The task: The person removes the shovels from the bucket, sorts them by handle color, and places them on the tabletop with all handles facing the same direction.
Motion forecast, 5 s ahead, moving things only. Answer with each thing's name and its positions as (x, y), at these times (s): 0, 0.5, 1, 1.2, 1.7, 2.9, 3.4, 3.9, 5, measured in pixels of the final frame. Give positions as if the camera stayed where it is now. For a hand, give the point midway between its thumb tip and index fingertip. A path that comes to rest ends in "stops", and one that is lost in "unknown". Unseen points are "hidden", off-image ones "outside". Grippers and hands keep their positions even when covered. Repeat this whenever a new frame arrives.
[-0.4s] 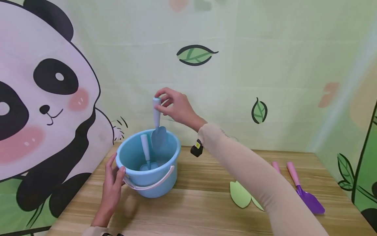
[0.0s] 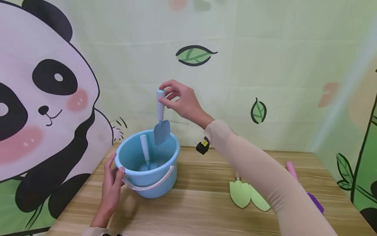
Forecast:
small gray-blue shovel with pale handle: (161, 118) (174, 114) (184, 115) (187, 117) (197, 120) (210, 130) (212, 135) (213, 141) (216, 159)
right hand: (160, 97) (172, 93) (183, 95) (186, 96) (196, 100) (208, 108) (210, 113) (210, 118) (212, 135)

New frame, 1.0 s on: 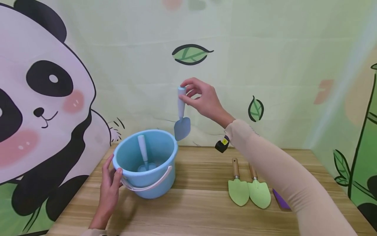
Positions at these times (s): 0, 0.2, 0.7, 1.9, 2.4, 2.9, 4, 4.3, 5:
small gray-blue shovel with pale handle: (181, 115) (185, 116) (195, 119) (208, 129) (210, 134) (211, 140) (214, 158) (214, 162) (214, 168)
right hand: (179, 94) (183, 95) (193, 99) (205, 108) (207, 112) (207, 117) (210, 133) (209, 137) (210, 141)

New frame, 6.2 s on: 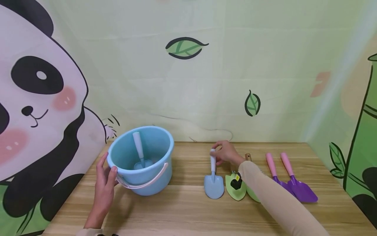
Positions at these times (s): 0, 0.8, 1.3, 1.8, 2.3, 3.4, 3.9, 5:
small gray-blue shovel with pale handle: (213, 174) (213, 173) (214, 173) (214, 174) (213, 174) (207, 179) stops
right hand: (207, 149) (208, 149) (208, 150) (208, 150) (208, 151) (210, 142) (206, 137) (191, 125)

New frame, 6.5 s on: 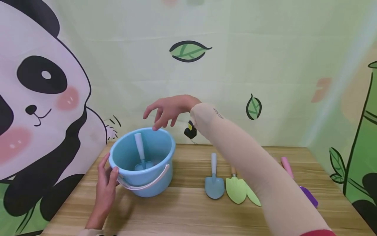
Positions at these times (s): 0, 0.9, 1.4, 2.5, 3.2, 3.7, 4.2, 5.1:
small light blue shovel with pale handle: (143, 159) (143, 159) (143, 159) (142, 157) (143, 158) (142, 158) (140, 155) (137, 150)
right hand: (150, 125) (132, 121) (134, 128) (136, 138) (137, 137) (136, 137) (136, 135) (134, 130)

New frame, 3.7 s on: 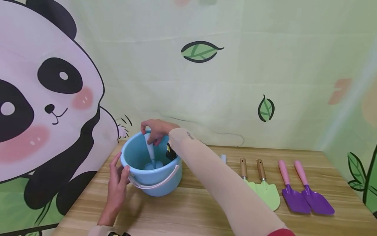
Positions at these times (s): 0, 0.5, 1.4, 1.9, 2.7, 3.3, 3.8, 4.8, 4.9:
small light blue shovel with pale handle: (152, 157) (150, 155) (147, 150) (150, 143) (157, 127) (170, 118) (185, 112) (204, 120) (204, 123)
right hand: (147, 137) (146, 135) (144, 130) (147, 122) (155, 106) (171, 94) (187, 88) (207, 97) (207, 100)

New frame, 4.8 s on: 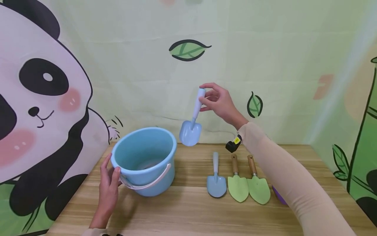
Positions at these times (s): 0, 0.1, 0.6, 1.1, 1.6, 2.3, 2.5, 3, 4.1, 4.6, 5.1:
small light blue shovel with pale handle: (194, 119) (195, 121) (195, 135) (196, 142) (195, 152) (197, 164) (197, 166) (199, 169) (199, 172) stops
right hand: (197, 95) (197, 98) (196, 111) (197, 119) (196, 128) (196, 139) (196, 141) (197, 143) (197, 147) stops

